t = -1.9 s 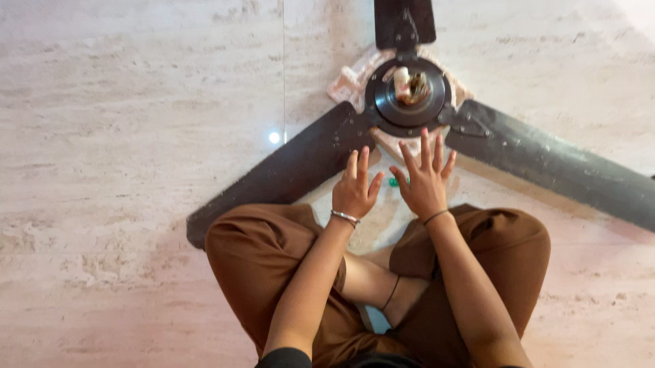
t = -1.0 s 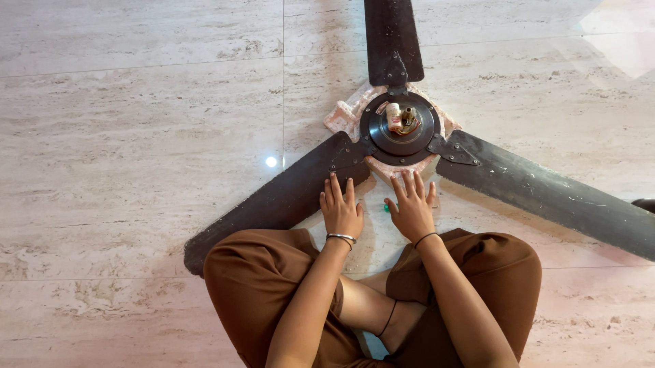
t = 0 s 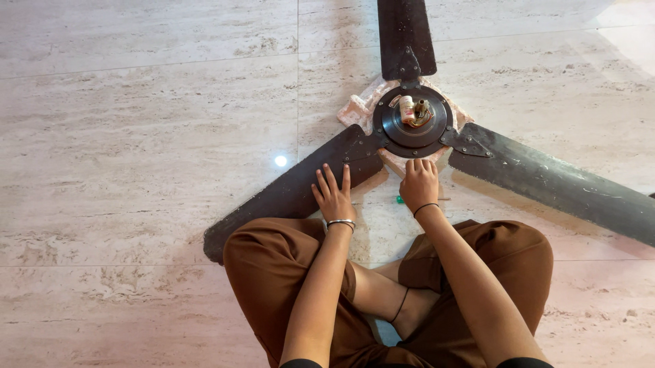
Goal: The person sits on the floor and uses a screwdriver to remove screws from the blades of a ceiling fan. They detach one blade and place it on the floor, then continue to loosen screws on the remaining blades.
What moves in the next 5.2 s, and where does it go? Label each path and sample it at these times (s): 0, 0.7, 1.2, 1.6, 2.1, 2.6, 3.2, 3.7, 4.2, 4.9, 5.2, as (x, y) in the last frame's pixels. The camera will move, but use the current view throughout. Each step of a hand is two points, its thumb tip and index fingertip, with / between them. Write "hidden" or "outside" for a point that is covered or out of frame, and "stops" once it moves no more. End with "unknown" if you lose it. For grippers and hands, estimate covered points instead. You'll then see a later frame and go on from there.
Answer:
green-handled screwdriver: (400, 199) (400, 199) (400, 199) (400, 199) (413, 208) (415, 141) (394, 131) (398, 131) (390, 131) hidden hidden
left hand: (339, 199)/(346, 165) (338, 192)/(337, 171) (344, 192)/(341, 169) (334, 146)/(333, 147) (331, 196)/(315, 172) (339, 186)/(330, 161) (347, 184)/(342, 158) (349, 183)/(344, 156) (344, 169)/(340, 154) (387, 111)/(393, 123) (383, 109)/(384, 126)
right hand: (408, 175)/(409, 168) (405, 180)/(412, 171) (410, 186)/(418, 169) (491, 117)/(478, 128) (420, 226)/(425, 212) (405, 157)/(406, 153) (385, 144)/(388, 142) (388, 143)/(390, 139) (381, 142)/(386, 142) (378, 165)/(383, 160) (398, 154)/(398, 145)

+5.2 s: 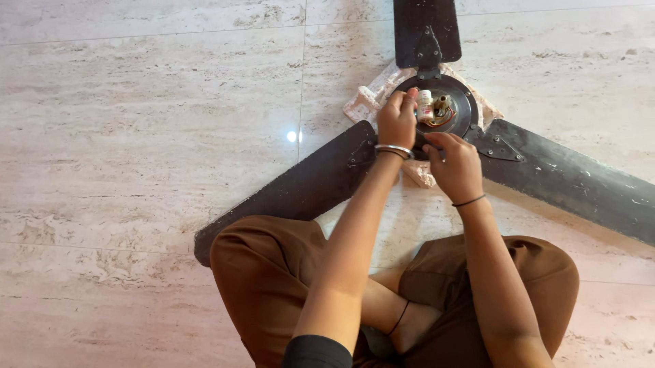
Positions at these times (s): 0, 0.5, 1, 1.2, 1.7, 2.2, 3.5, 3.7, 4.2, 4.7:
left hand: (416, 89)/(414, 109) (402, 108)/(390, 100) (439, 125)/(458, 108) (443, 117)/(435, 96) (410, 110)/(403, 110) (405, 105)/(400, 108) (420, 112)/(415, 107) (422, 112)/(422, 105) (418, 120)/(429, 107) (432, 129)/(433, 117)
right hand: (427, 148)/(429, 137) (473, 185)/(471, 179) (481, 182)/(474, 174) (476, 180)/(471, 174) (469, 180)/(467, 174) (469, 179)/(468, 174) (465, 181)/(464, 177) stops

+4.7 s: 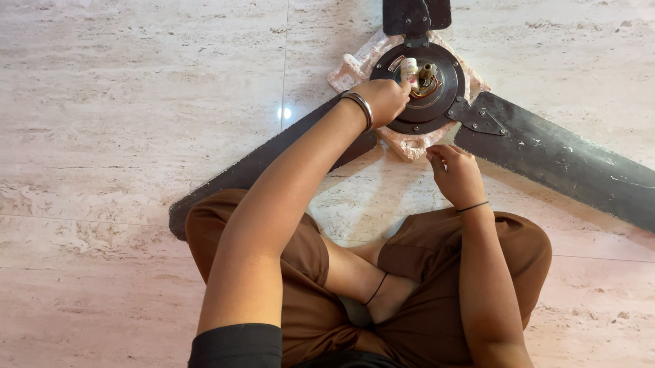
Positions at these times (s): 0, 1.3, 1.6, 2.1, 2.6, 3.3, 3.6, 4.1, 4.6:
left hand: (400, 102)/(402, 89) (406, 87)/(382, 83) (387, 98)/(386, 84) (414, 91)/(401, 89) (417, 85)/(390, 99) (384, 107)/(392, 94) (404, 110)/(388, 100) (408, 94)/(388, 73) (376, 112)/(373, 101)

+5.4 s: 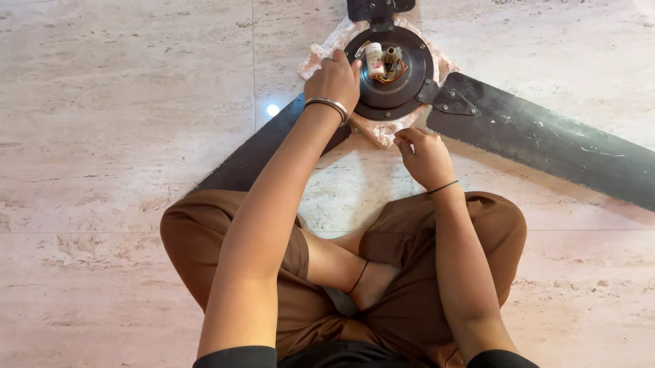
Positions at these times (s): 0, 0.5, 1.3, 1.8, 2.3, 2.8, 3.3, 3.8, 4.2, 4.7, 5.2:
green-handled screwdriver: hidden hidden hidden hidden hidden (402, 163) (389, 180) (378, 172) (366, 128) (365, 112) (363, 106)
left hand: (364, 60)/(343, 69) (362, 89)/(360, 79) (376, 83)/(356, 68) (356, 81)/(373, 67) (359, 83)/(360, 77) (340, 120)/(345, 104) (303, 168)/(304, 162) (307, 164)/(307, 163) (311, 158)/(310, 164) stops
right hand: (397, 140)/(397, 136) (398, 139)/(398, 136) (397, 141)/(397, 137) (397, 140)/(397, 136) (398, 142)/(396, 137) (397, 141)/(403, 132) (386, 194)/(393, 173) (372, 179)/(374, 166) (367, 136)/(372, 125) (371, 108)/(377, 99) (382, 109)/(374, 101)

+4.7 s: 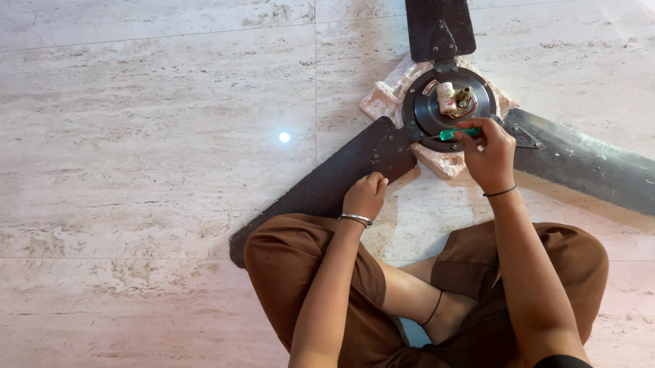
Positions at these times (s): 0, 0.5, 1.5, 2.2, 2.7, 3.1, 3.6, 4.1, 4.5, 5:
green-handled screwdriver: (451, 134) (449, 129) (445, 125) (446, 125) (447, 125) (451, 125) (446, 124) (440, 122) stops
right hand: (457, 131)/(465, 123) (468, 132)/(463, 124) (469, 128)/(454, 123) (472, 127)/(454, 122) (475, 125)/(459, 123) (484, 125)/(467, 122) (463, 118)/(451, 112) (450, 119)/(446, 110) (448, 126)/(438, 116) (445, 120)/(443, 115)

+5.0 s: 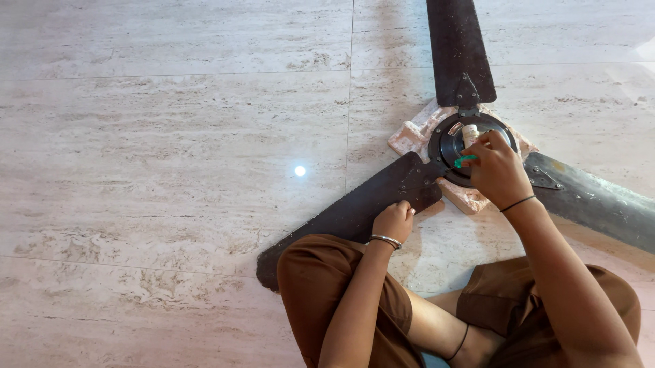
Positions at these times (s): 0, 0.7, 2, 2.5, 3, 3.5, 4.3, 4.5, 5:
green-handled screwdriver: (462, 162) (460, 162) (462, 160) (462, 158) (461, 160) (461, 160) (470, 159) stops
right hand: (469, 158)/(467, 155) (473, 157)/(467, 152) (471, 158)/(468, 149) (471, 155)/(466, 143) (468, 154)/(464, 149) (471, 159)/(462, 154) (489, 162)/(475, 151) (493, 160)/(479, 148) (487, 157)/(477, 146)

